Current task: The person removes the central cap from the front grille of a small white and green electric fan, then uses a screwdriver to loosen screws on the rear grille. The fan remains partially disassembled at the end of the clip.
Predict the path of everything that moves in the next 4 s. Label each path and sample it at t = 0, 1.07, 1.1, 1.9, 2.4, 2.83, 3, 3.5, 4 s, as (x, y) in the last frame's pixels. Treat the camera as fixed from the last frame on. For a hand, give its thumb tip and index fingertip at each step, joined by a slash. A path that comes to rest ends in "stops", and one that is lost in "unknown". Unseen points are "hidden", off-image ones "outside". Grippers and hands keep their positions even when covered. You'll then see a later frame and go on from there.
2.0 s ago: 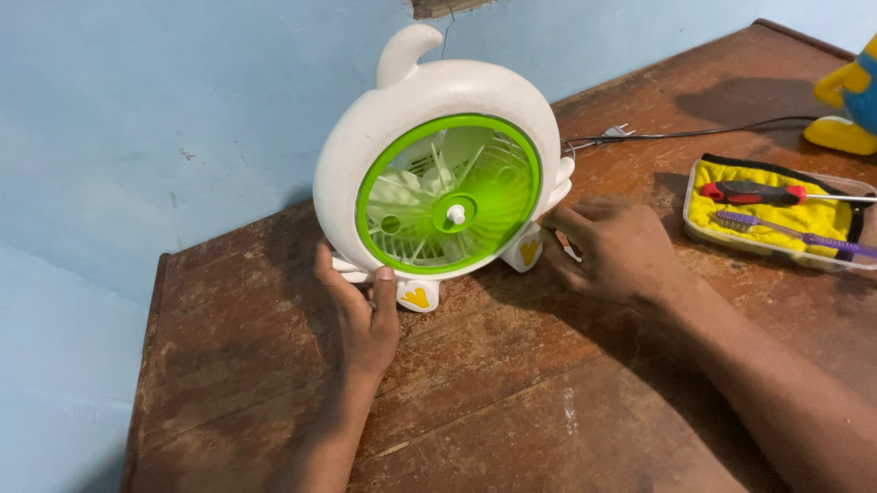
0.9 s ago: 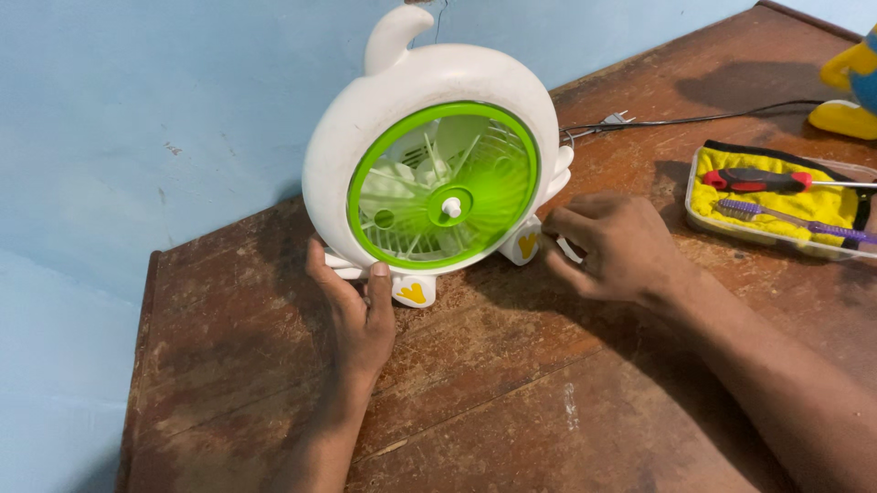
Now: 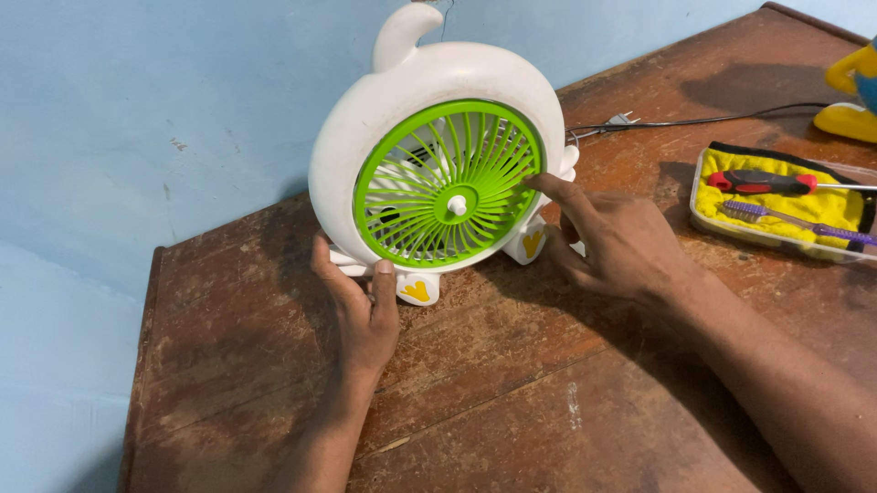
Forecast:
right hand: (559, 233)/(540, 173) (556, 250)/(562, 243) (555, 251)/(561, 242) (447, 222)/(481, 227) (447, 221)/(477, 227) (455, 220)/(484, 225) (456, 215)/(484, 224) (472, 223)/(494, 216) (539, 224)/(533, 185)

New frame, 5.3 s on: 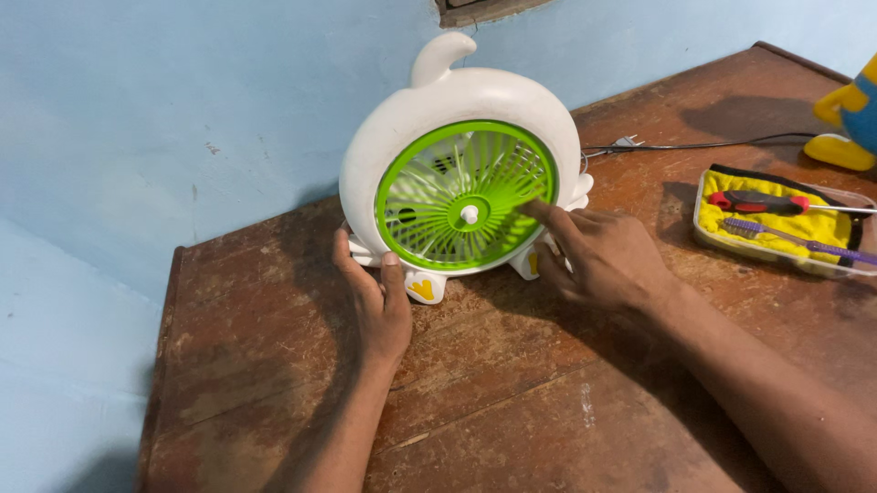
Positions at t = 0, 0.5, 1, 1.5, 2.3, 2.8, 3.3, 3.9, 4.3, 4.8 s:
white and green electric fan: (460, 179) (460, 178) (459, 180) (461, 181) (459, 180) (460, 181) (454, 181) (459, 182) (452, 183) (434, 183)
left hand: (386, 257)/(346, 229) (387, 257)/(346, 229) (385, 259)/(344, 230) (388, 257)/(347, 229) (385, 259)/(345, 229) (388, 259)/(348, 229) (384, 261)/(344, 231) (356, 248)/(370, 251) (351, 246)/(363, 244) (393, 265)/(339, 235)
right hand: (544, 249)/(531, 202) (543, 261)/(562, 257) (545, 247)/(544, 221) (551, 251)/(537, 186) (511, 253)/(524, 241) (456, 221)/(487, 227) (537, 172)/(556, 170) (586, 166)/(562, 207) (580, 168)/(561, 219) (540, 268)/(513, 270)

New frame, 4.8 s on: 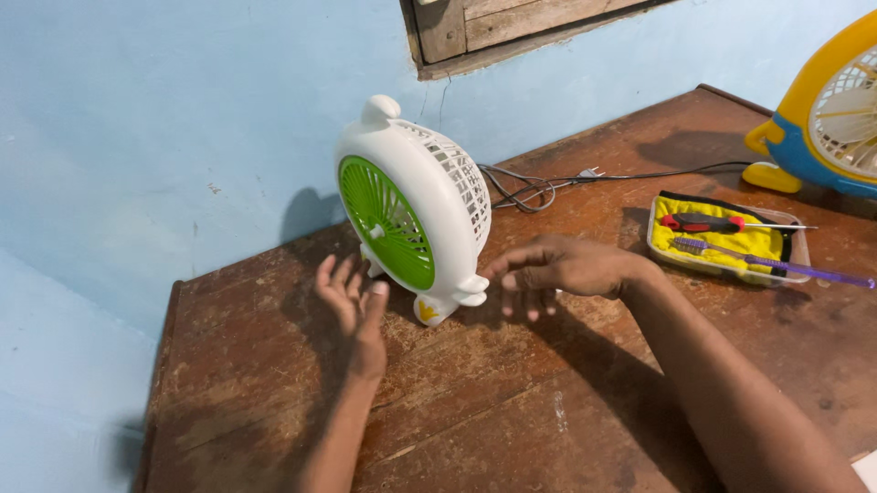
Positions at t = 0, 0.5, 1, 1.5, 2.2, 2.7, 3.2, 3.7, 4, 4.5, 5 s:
red and black screwdriver: (719, 225) (719, 225) (719, 225) (719, 225) (719, 225) (719, 225) (719, 225) (719, 225) (719, 225) (718, 213) (661, 224)
plastic tray with yellow cloth and purple brush: (728, 240) (728, 240) (728, 240) (728, 240) (728, 240) (728, 240) (728, 240) (728, 240) (728, 240) (727, 230) (675, 235)
left hand: (378, 284)/(329, 260) (464, 323)/(400, 266) (431, 310)/(390, 255) (406, 305)/(383, 264) (378, 315)/(378, 290) (354, 283)/(334, 285) (354, 280)/(334, 255) (462, 313)/(459, 306) (489, 326)/(504, 311) (486, 322)/(498, 297) (486, 322)/(497, 293)
right hand: (511, 281)/(488, 284) (508, 258)/(490, 197) (535, 229)/(497, 214) (517, 245)/(487, 250) (528, 221)/(514, 213) (514, 236)/(497, 206) (509, 239)/(490, 200) (565, 201)/(563, 182) (689, 200)/(694, 191) (712, 220)/(695, 202) (652, 243)/(626, 227)

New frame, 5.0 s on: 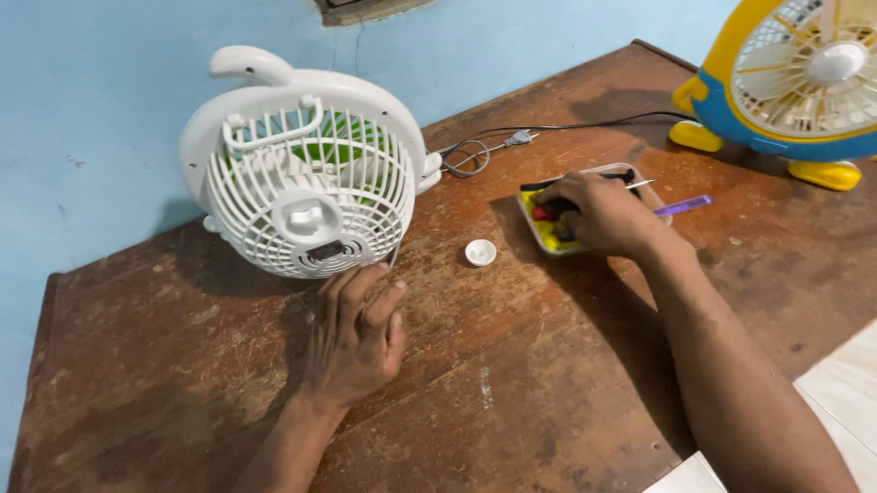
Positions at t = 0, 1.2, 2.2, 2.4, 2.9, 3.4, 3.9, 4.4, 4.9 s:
white and green electric fan: (304, 175) (304, 175) (291, 181) (295, 162) (284, 141) (282, 137) stops
red and black screwdriver: (578, 200) (488, 230) (400, 205) (390, 157) (375, 14) (343, 18) (323, 27) stops
plastic tray with yellow cloth and purple brush: (592, 211) (537, 232) (519, 238) stops
left hand: (393, 313)/(396, 285) (388, 328)/(393, 293) (352, 236)/(278, 158) (360, 206)/(292, 124) (325, 132)/(264, 64) (314, 114)/(258, 60) (306, 116)/(252, 61) stops
right hand: (568, 221)/(543, 205) (470, 273)/(444, 229) (412, 232)/(397, 215) (402, 176)/(389, 152) (380, 26)/outside (353, 34)/outside (321, 26)/(329, 1) (324, 20)/(333, 2) (330, 28)/(328, 10)

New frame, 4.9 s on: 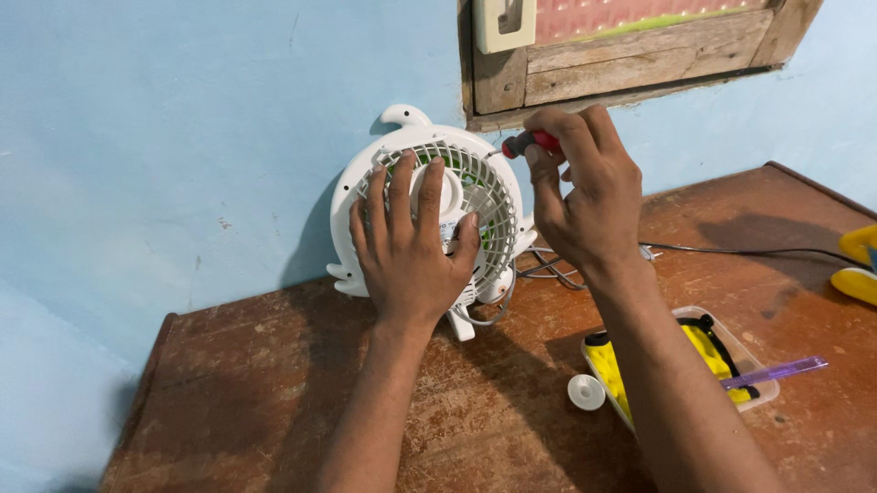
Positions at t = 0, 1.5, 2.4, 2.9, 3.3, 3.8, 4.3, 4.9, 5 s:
right hand: (534, 142)/(538, 127) (534, 145)/(533, 135) (539, 150)/(525, 123) (531, 144)/(556, 118) (539, 153)/(529, 116) (515, 155)/(529, 138) (534, 157)/(538, 120) (536, 153)/(543, 112) (534, 154)/(540, 119)

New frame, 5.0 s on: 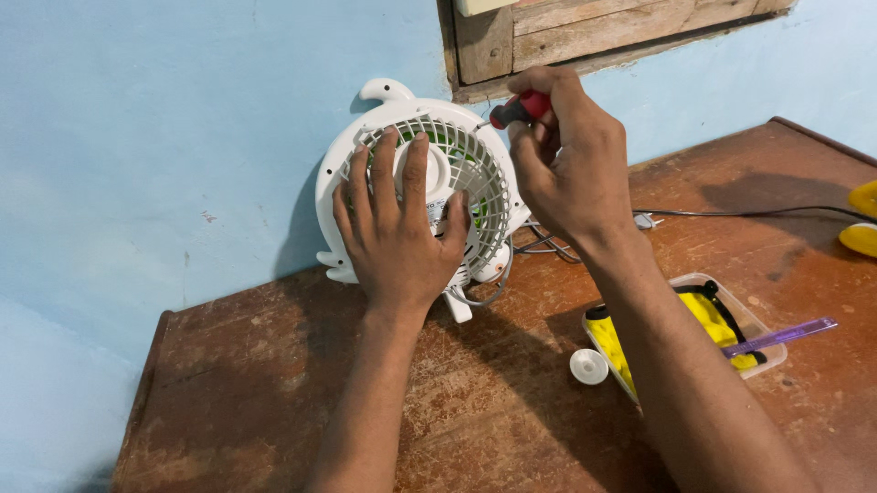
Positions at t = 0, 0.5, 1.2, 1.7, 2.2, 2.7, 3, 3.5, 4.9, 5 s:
red and black screwdriver: (514, 111) (519, 113) (521, 117) (517, 117) (526, 118) (521, 113) (530, 122) (528, 110) (526, 110) (525, 116)
right hand: (520, 124)/(524, 85) (513, 108)/(547, 82) (520, 112)/(534, 91) (538, 132)/(528, 98) (519, 118)/(539, 79) (532, 125)/(529, 89) (510, 127)/(525, 118) (530, 122)/(538, 86) (530, 112)/(524, 86) (523, 118)/(525, 104)

